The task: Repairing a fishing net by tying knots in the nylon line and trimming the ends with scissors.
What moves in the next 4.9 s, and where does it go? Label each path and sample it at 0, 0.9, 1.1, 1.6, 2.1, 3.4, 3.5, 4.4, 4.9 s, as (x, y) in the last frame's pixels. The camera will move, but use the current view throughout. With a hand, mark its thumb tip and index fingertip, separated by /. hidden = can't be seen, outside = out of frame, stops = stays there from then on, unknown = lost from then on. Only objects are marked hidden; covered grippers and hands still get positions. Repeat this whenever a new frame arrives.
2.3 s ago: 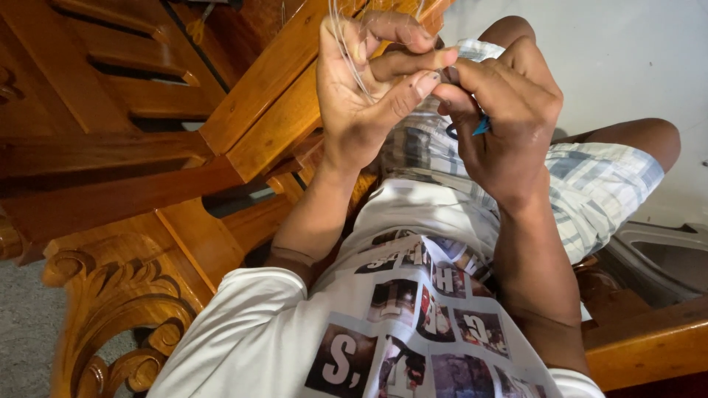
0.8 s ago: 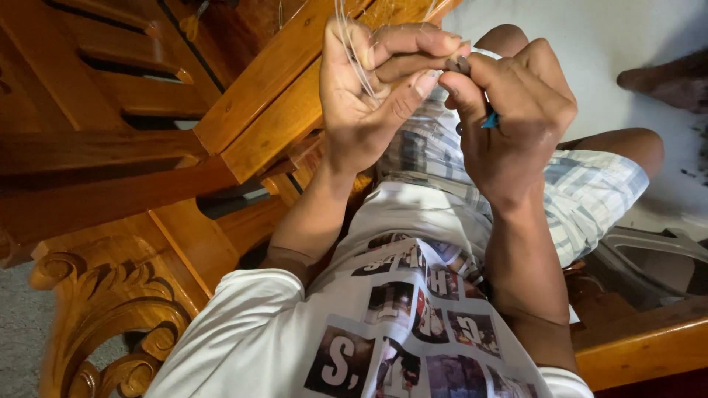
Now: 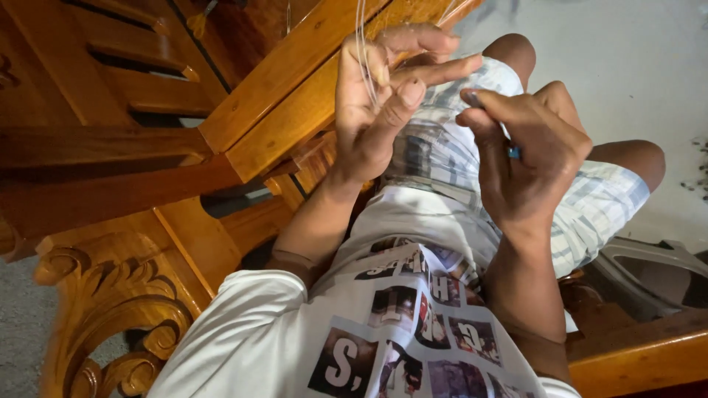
clear nylon fishing net with white edge line: (364, 61) (371, 66) (370, 63) (338, 50) (355, 56) (337, 52) (336, 52) (341, 40) outside
netting needle with blue tip: (498, 130) (473, 101) (466, 96) (486, 96) (475, 72) (491, 68) (488, 66) (471, 48) (509, 19)
left hand: (415, 88)/(395, 88) (427, 99)/(399, 88) (426, 97)/(401, 82) (386, 85)/(372, 75) (399, 96)/(381, 89) (383, 81)/(359, 76) (384, 79)/(359, 74) (387, 72)/(365, 60) (392, 82)/(374, 67)
right hand: (468, 103)/(468, 91) (449, 75)/(459, 68) (447, 70)/(461, 59) (451, 80)/(452, 62) (440, 43)/(458, 61) (442, 64)/(452, 52) (439, 57)/(449, 48) (458, 22)/(450, 42) (437, 18)/(459, 19)

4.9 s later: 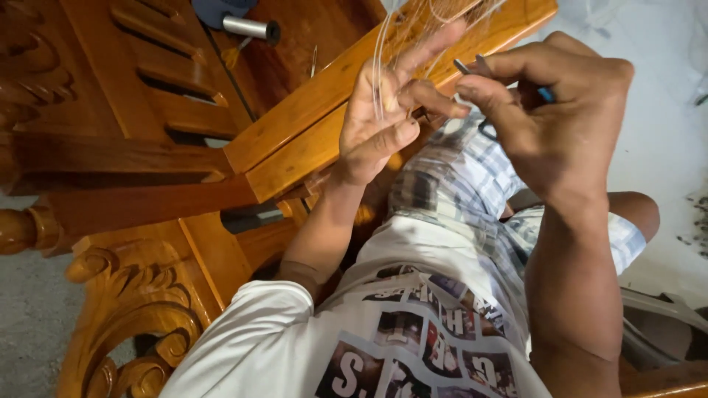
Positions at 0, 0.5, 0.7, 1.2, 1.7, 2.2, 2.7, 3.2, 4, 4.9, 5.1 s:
clear nylon fishing net with white edge line: (404, 39) (411, 45) (412, 49) (411, 53) (399, 57) (413, 56) (426, 60) (423, 59) (401, 61) (404, 26) (397, 9)
blue-handled scissors: (487, 127) (478, 152) (480, 158) (480, 149) (481, 140) (469, 163) (462, 160) (466, 161) (474, 145) (491, 168) (494, 172)
netting needle with blue tip: (514, 84) (495, 99) (494, 100) (485, 109) (508, 104) (489, 105) (495, 107) (492, 105) (501, 113) (521, 120) (537, 136)
left hand: (414, 126)/(399, 113) (407, 139)/(394, 126) (406, 142)/(392, 130) (406, 144)/(389, 131) (405, 141)/(392, 126) (417, 139)/(400, 127) (422, 148)/(409, 132) (422, 148)/(406, 130) (400, 143)/(392, 118) (386, 127)/(379, 108) (379, 81)/(382, 57)
right hand: (455, 79)/(473, 80) (449, 88)/(457, 98) (445, 92)/(453, 97) (460, 96)/(447, 99) (472, 93)/(464, 83) (452, 83)/(458, 87) (461, 84)/(458, 83) (467, 82)/(449, 85) (451, 104)/(458, 107) (493, 83)/(481, 88) (514, 115)/(500, 132)

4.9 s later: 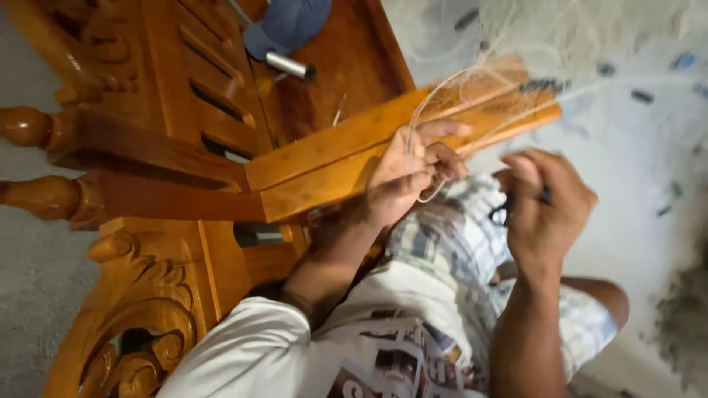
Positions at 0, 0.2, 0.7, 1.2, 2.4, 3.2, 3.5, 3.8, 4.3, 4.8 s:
clear nylon fishing net with white edge line: (459, 99) (451, 85) (477, 95) (406, 118) (404, 119) (388, 96) (394, 92) (409, 102) (433, 101) (417, 72)
blue-handled scissors: (500, 230) (500, 234) (467, 214) (515, 194) hidden (437, 254) (446, 246) (446, 232) (556, 141) (505, 187)
netting needle with blue tip: (540, 193) (541, 210) (498, 185) (581, 173) (464, 223) (462, 239) (465, 241) (470, 242) (523, 183) (505, 229)
left hand: (427, 176)/(422, 158) (423, 137)/(429, 118) (431, 125)/(428, 138) (392, 88)/(395, 103) (399, 116)/(401, 121) (400, 92)/(362, 102) (404, 120)/(371, 113) (428, 139)/(399, 131) (430, 149)/(406, 141) (408, 113)/(384, 104)
right hand: (521, 158)/(509, 161) (524, 189)/(509, 200) (535, 164)/(462, 139) (568, 144)/(552, 144) (457, 206)/(457, 215) (465, 259)/(445, 240) (459, 260)/(445, 234) (445, 244)/(452, 214) (555, 157)/(545, 126) (491, 205)/(493, 173)

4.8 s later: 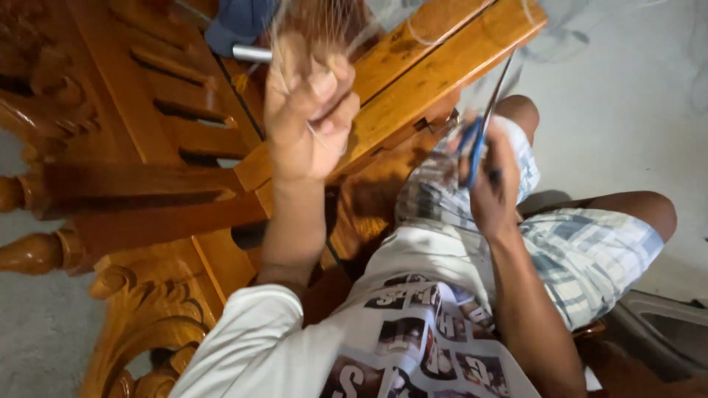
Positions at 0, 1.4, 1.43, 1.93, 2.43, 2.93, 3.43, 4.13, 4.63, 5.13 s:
clear nylon fishing net with white edge line: (319, 39) (399, 53) (397, 56) (493, 74) (437, 37) (472, 5) (435, 53) (520, 52) (510, 53) (587, 63)
blue-handled scissors: (482, 130) outside outside outside outside outside outside outside outside outside
netting needle with blue tip: (492, 177) (601, 159) (599, 157) (640, 174) outside outside outside outside outside outside
left hand: (329, 85)/(304, 83) (436, 56)/(437, 61) (429, 70)/(432, 65) (545, 164)/(579, 119) (332, 15)/outside (539, 140)/(566, 105) outside (613, 159)/(690, 126) (481, 84)/(498, 77) (533, 80)/(541, 79)
right hand: (468, 156)/(469, 117) (697, 140)/(689, 65) (694, 138)/(683, 65) (707, 158)/outside outside outside outside outside outside outside

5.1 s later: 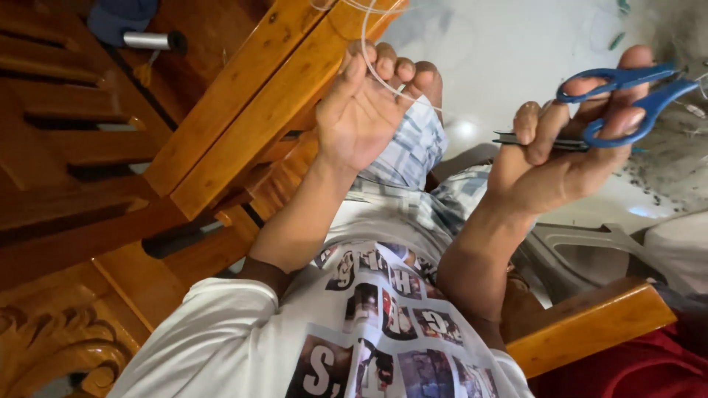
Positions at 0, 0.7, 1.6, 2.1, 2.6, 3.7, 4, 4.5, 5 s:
clear nylon fishing net with white edge line: (371, 55) (368, 33) (304, 54) (301, 82) (296, 110) (304, 170) (308, 135) (271, 78) (270, 40)
blue-handled scissors: (642, 94) (622, 98) (590, 102) (594, 129) (587, 127) (605, 105) (604, 114) (585, 120) (591, 145)
netting needle with blue tip: (559, 144) (547, 147) (526, 147) (528, 165) (524, 165) (546, 141) (539, 154) (542, 153) (535, 176)
left hand: (362, 65)/(370, 63) (389, 41)/(394, 30) (339, 91)/(337, 82) (337, 109)/(336, 102) (337, 130)/(337, 119) (352, 164)/(332, 131) (368, 146)/(342, 123) (355, 151)/(343, 125) (363, 114)/(345, 97)
right hand: (630, 127)/(636, 62) (599, 135)/(614, 71) (572, 134)/(584, 80) (582, 155)/(594, 97) (588, 153)/(593, 96) (627, 139)/(611, 93) (615, 151)/(604, 106) (601, 154)/(595, 108) (596, 174)/(600, 105)

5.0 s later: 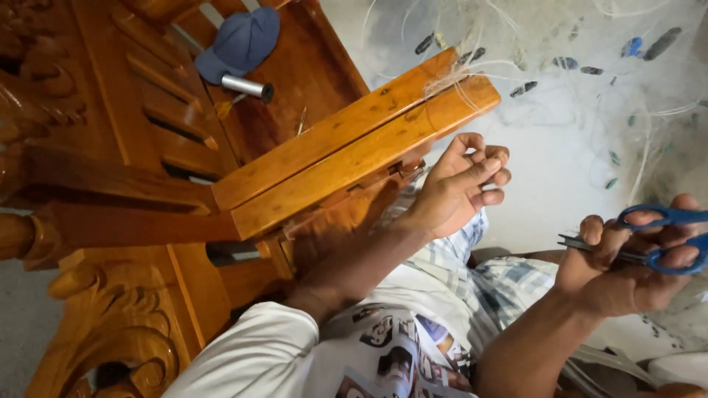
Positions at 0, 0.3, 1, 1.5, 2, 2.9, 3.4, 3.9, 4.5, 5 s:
clear nylon fishing net with white edge line: (470, 94) (484, 141) (503, 124) (483, 134) (473, 147) (444, 143) (440, 134) (446, 139) (454, 163) (453, 162)
blue-handled scissors: (675, 234) (689, 236) (684, 237) (649, 231) (649, 229) (543, 205) (594, 182) (606, 195) (602, 212) (590, 217)
netting needle with blue tip: (619, 254) (620, 260) (623, 258) (609, 251) (612, 250) (570, 261) (560, 209) (562, 223) (561, 237) (604, 259)
left hand: (496, 168)/(480, 153) (497, 160)/(500, 133) (505, 147)/(502, 154) (477, 149)/(485, 171) (486, 185)/(469, 186) (482, 189)/(451, 179) (479, 176)/(450, 162) (467, 178)/(442, 168) (481, 209)/(452, 192) (480, 201)/(460, 194)
right hand: (683, 258)/(682, 205) (689, 263)/(688, 213) (692, 269)/(688, 209) (662, 258)/(660, 206) (662, 256)/(644, 223) (558, 226)/(569, 194) (597, 200)/(586, 176) (602, 211)/(582, 188) (601, 217)/(575, 199) (567, 214)/(595, 198)

